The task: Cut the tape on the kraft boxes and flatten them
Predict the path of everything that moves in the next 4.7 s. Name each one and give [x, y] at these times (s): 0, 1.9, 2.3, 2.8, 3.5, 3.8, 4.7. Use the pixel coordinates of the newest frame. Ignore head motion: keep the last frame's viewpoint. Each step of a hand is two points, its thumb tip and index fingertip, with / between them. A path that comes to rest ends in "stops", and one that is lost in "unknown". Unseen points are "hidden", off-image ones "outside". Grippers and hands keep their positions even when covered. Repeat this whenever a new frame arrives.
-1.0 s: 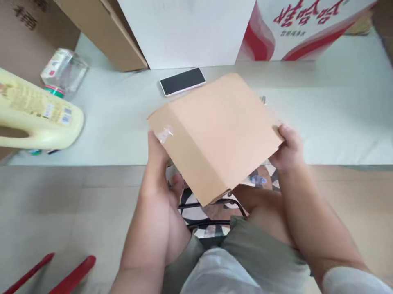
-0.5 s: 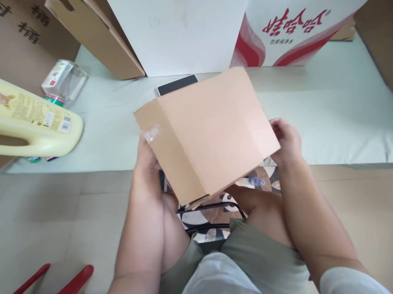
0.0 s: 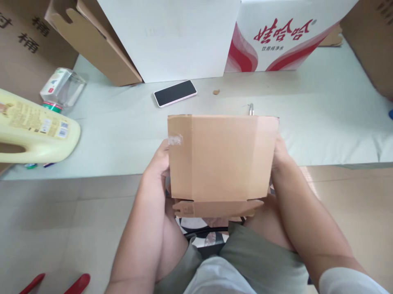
kraft cardboard box: [221, 162] [375, 1] hidden hidden hidden hidden hidden
kraft cardboard box: [96, 42] [96, 42] [96, 42] [96, 42] [170, 130] [201, 136] [203, 142]
left hand: [191, 147]/[186, 142] [178, 126]/[183, 129] [157, 129]/[164, 132] [117, 134]/[122, 137] [76, 149]/[83, 143] [111, 144]/[154, 133] [161, 150]/[146, 117]
right hand: [255, 127]/[255, 135] outside [305, 86]/[303, 85] [104, 70]/[74, 49] [202, 132]/[187, 132] [256, 148]/[236, 138] [239, 147]/[254, 113]

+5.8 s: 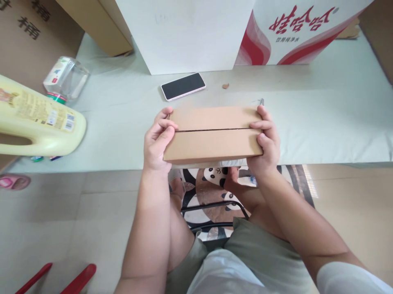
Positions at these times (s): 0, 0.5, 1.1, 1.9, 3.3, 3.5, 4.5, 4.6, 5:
kraft cardboard box: [212, 136] [213, 132] [195, 120] [212, 105] [221, 109] [220, 110] [227, 111] [228, 110] [223, 112]
white utility knife: [261, 101] [261, 101] [261, 101] [261, 101] [261, 101] [261, 101] [307, 112] [322, 118] [279, 153]
left hand: [174, 127]/[173, 131] [172, 129]/[172, 128] [144, 123]/[145, 123] [174, 120]/[187, 126] [201, 140]/[206, 120] [199, 140]/[205, 120] [239, 160]/[227, 122] [239, 157]/[230, 122] [236, 159]/[224, 124]
right hand: [257, 138]/[248, 130] [260, 150]/[255, 118] [245, 146]/[245, 120] [244, 142]/[241, 117] [232, 150]/[226, 143] [262, 126]/[256, 117] [302, 152]/[298, 116] [305, 154]/[310, 110] [260, 151]/[259, 145]

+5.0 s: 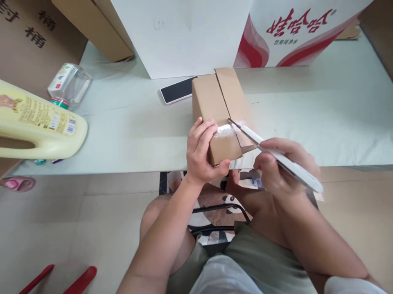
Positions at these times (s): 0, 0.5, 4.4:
kraft cardboard box: [221, 114] [226, 115] [200, 124]
white utility knife: [276, 157] [261, 167] hidden
left hand: [233, 162]/[222, 127] [230, 164]/[219, 128] [162, 129]/[164, 132]
right hand: [258, 154]/[256, 149] [246, 155]/[250, 161] [263, 124]/[263, 135]

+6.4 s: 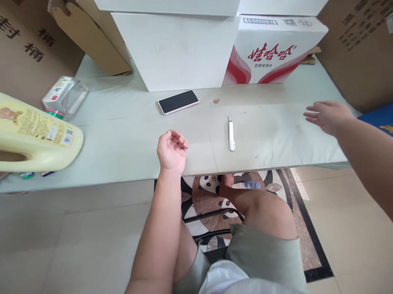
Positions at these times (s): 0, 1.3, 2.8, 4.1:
kraft cardboard box: [92, 39] [63, 57] [211, 110] [204, 136]
left hand: [169, 129]/[176, 137] [86, 156]/[103, 159] [152, 140]/[161, 116] [164, 156]/[169, 140]
right hand: [306, 107]/[308, 107] [75, 63]/[47, 42] [243, 146]/[252, 119] [232, 143]/[235, 127]

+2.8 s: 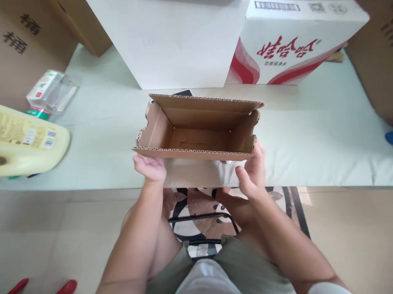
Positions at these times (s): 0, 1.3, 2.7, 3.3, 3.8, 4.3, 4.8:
kraft cardboard box: hidden hidden [180, 225] [151, 210] hidden [162, 158] [174, 163]
left hand: [128, 158]/[145, 127] [140, 179]/[151, 156] [152, 186]/[134, 135] [134, 169]/[153, 157] [141, 164]/[154, 157] [110, 154]/[118, 151] [148, 149]/[167, 149]
right hand: [237, 169]/[251, 139] [223, 168]/[229, 147] [223, 159]/[243, 122] [230, 162]/[225, 140] [232, 165]/[227, 139] unknown

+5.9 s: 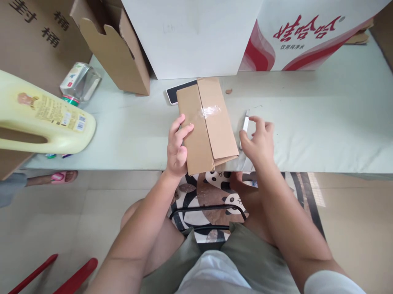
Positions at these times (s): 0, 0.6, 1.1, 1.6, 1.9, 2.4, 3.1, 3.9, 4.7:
kraft cardboard box: [207, 124] [208, 124] [212, 128] [212, 127] [213, 126] [215, 127] [216, 125] [199, 119] [204, 120]
white utility knife: [244, 127] [270, 111] [253, 146] [235, 146] [239, 143] [254, 151] [287, 138] [255, 120] [255, 120]
left hand: [182, 149]/[193, 127] [185, 152]/[195, 128] [201, 156]/[205, 132] [202, 155]/[207, 132] [203, 155]/[209, 131] [201, 155]/[207, 131] [196, 153]/[201, 129] [158, 126]/[163, 124] [161, 123]/[161, 125]
right hand: [241, 133]/[245, 122] [248, 139]/[260, 105] [243, 146]/[242, 134] [228, 148]/[225, 145] [232, 145]/[225, 142] [250, 155]/[239, 148] [276, 141]/[263, 132] [230, 142]/[226, 132] [230, 147]/[236, 122]

